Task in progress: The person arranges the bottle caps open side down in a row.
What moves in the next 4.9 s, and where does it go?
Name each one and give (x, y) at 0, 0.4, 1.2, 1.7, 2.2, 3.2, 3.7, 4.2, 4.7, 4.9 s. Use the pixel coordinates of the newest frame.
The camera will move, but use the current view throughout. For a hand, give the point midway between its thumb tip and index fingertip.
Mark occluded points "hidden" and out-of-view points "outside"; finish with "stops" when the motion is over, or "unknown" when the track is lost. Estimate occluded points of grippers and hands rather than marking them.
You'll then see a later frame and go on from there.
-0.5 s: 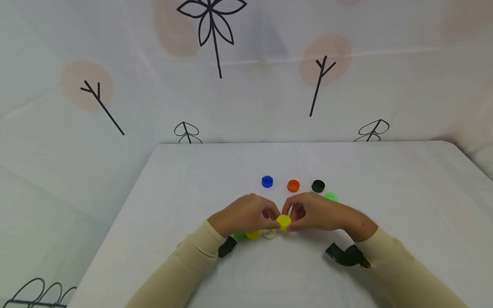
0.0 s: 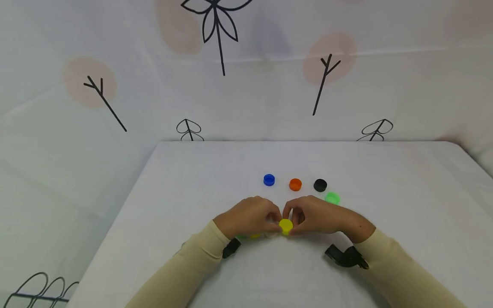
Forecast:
blue bottle cap: (269, 180) (269, 180) (269, 180) (269, 180) (269, 180) (269, 180) (268, 178) (276, 171) (288, 187) (295, 197)
left hand: (288, 230) (288, 231) (288, 232) (286, 221) (273, 188) (271, 182) (272, 181) (281, 175) (295, 189) (302, 200)
right hand: (295, 230) (295, 232) (294, 234) (296, 227) (285, 189) (277, 182) (277, 182) (284, 175) (296, 191) (303, 202)

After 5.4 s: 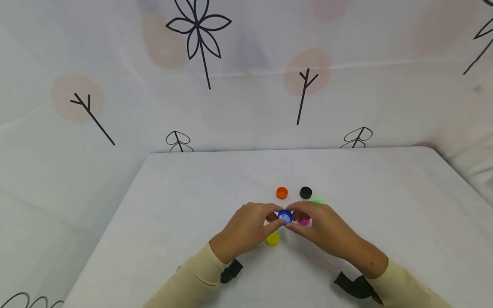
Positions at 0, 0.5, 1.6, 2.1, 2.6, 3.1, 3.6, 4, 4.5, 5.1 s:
blue bottle cap: (285, 217) (285, 213) (288, 214) (286, 221) (286, 233) (286, 236) stops
left hand: (292, 219) (290, 215) (291, 218) (291, 225) (290, 236) (289, 239) (289, 240) (290, 240) (290, 239) (302, 222)
right hand: (293, 222) (293, 219) (295, 217) (293, 225) (294, 237) (293, 239) (292, 241) (292, 241) (297, 238) (309, 220)

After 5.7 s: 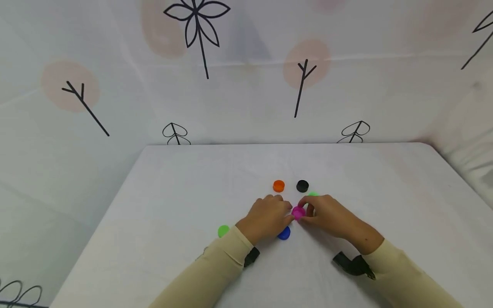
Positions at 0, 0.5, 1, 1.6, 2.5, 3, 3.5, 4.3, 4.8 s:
pink bottle cap: (299, 213) (297, 214) (296, 215) (294, 205) (293, 199) stops
left hand: (300, 216) (299, 218) (299, 219) (299, 206) (301, 200) (300, 202) (300, 200) (299, 200) (300, 204)
right hand: (305, 217) (303, 218) (303, 218) (303, 209) (300, 198) (302, 201) (303, 199) (301, 198) (301, 203)

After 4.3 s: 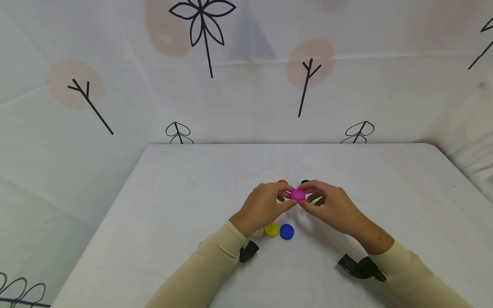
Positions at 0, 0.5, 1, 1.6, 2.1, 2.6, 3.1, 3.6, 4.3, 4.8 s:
pink bottle cap: (298, 195) (298, 199) (299, 207) (300, 218) (301, 226) (301, 229) stops
left hand: (303, 199) (304, 203) (304, 211) (304, 222) (305, 230) (306, 232) (306, 233) (306, 233) (307, 230) (304, 208)
right hand: (306, 198) (306, 202) (305, 210) (308, 223) (307, 229) (307, 232) (307, 233) (308, 233) (313, 230) (306, 208)

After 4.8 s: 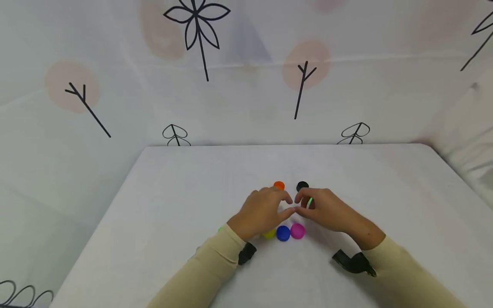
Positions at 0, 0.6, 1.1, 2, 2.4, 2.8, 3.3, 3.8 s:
left hand: (299, 209) (284, 186) (281, 190) (285, 185) (285, 182) (282, 179) (281, 179) (285, 181)
right hand: (302, 209) (291, 190) (289, 193) (288, 183) stops

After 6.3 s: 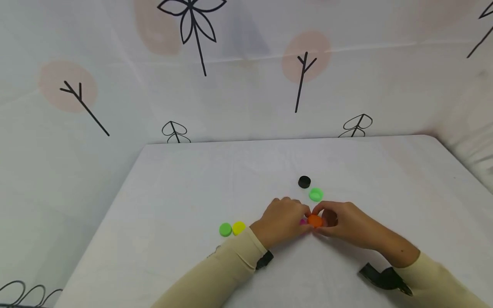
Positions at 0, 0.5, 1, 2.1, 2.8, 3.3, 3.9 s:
left hand: (318, 224) (317, 228) (317, 229) (319, 213) (319, 206) stops
right hand: (321, 226) (323, 229) (321, 230) (328, 211) (324, 199) (323, 205) (324, 204)

